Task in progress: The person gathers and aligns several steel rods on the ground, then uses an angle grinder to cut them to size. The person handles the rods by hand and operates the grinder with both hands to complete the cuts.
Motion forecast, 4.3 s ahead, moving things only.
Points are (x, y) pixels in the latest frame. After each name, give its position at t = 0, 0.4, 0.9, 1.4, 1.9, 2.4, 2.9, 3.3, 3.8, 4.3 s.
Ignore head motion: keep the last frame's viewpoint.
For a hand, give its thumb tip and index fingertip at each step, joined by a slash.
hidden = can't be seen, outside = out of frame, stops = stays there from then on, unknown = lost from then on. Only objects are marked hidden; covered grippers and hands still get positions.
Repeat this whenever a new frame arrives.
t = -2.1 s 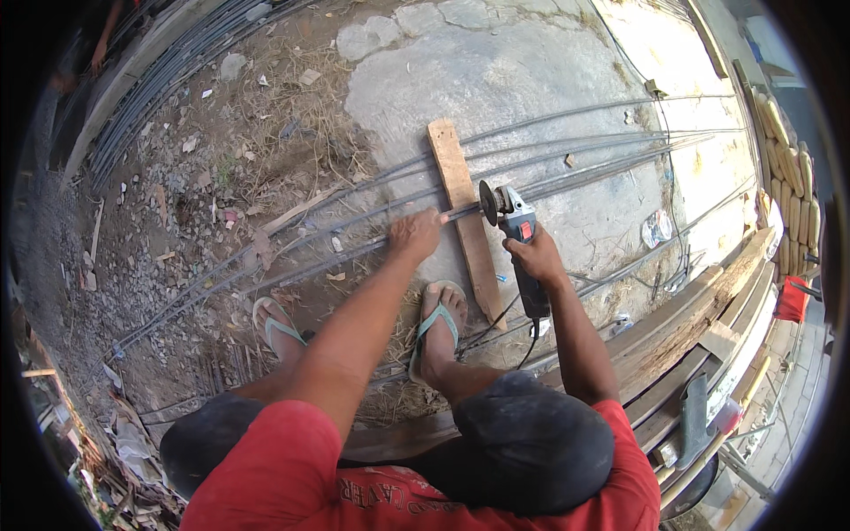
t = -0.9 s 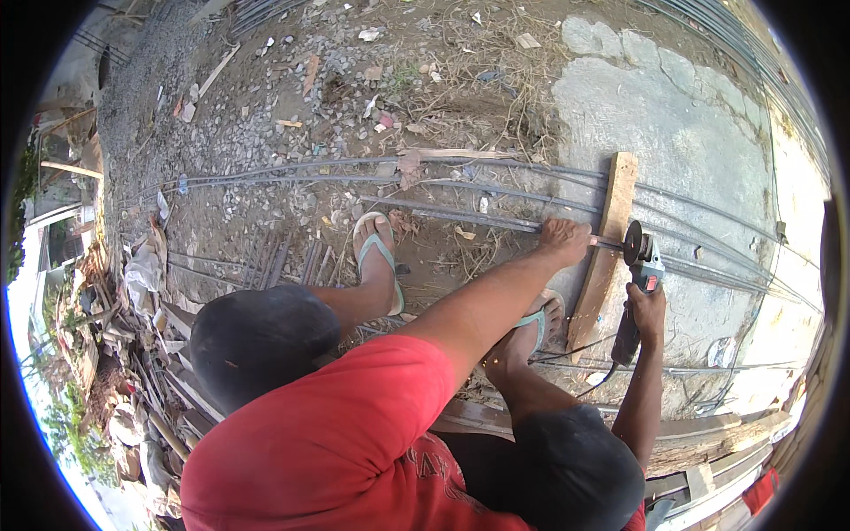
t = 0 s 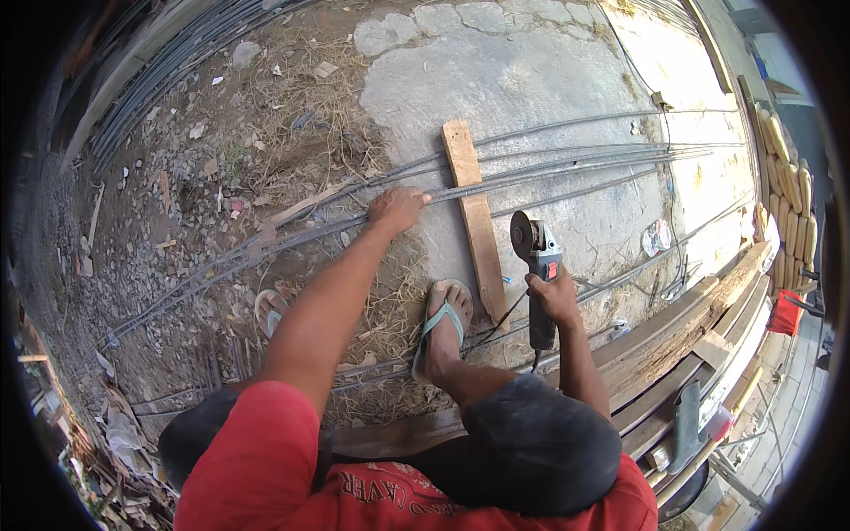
angle grinder: (543, 269) (556, 276) (534, 273) (526, 265) stops
steel rebar rod: (511, 211) (511, 211) (480, 237) (467, 246) stops
left hand: (429, 197)/(417, 201) (428, 221)/(432, 209) (439, 252)/(425, 255) (442, 257)/(428, 260) stops
right hand: (530, 276)/(537, 270) (542, 281)/(549, 273) (521, 283)/(528, 273) (513, 276)/(523, 262) (512, 274)/(522, 260) (511, 277)/(520, 264) stops

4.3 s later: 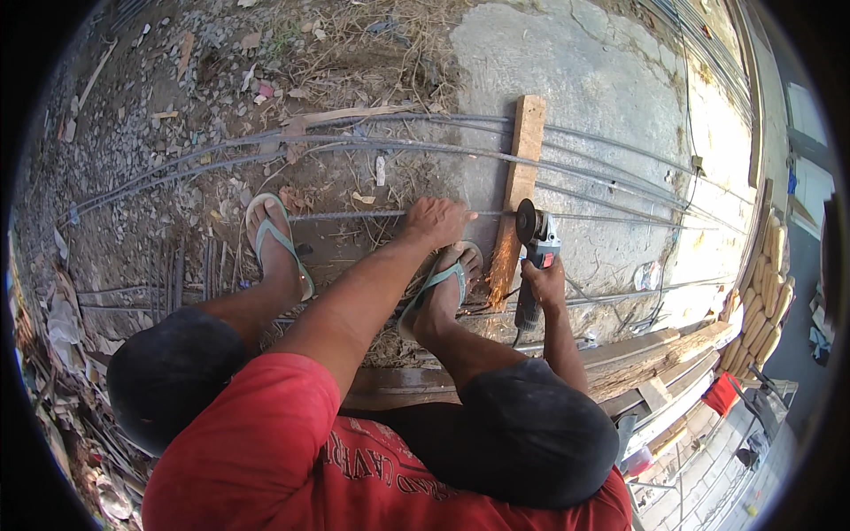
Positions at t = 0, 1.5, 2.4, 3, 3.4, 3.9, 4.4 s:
angle grinder: (542, 255) (542, 258) (543, 254) (543, 261) (541, 255) (561, 246) (551, 229)
steel rebar rod: hidden hidden hidden hidden hidden (498, 155) (486, 181)
left hand: (474, 216)/(456, 217) (475, 217)/(458, 216) (474, 216)/(458, 217) (475, 217)/(459, 217) (474, 216)/(457, 216) (453, 159)/(443, 141) (448, 183)/(439, 176)
right hand: (526, 262)/(534, 254) (528, 263)/(534, 260) (527, 260)/(535, 254) (528, 264)/(536, 260) (526, 261)/(533, 257) (545, 250)/(554, 246) (538, 232)/(545, 224)

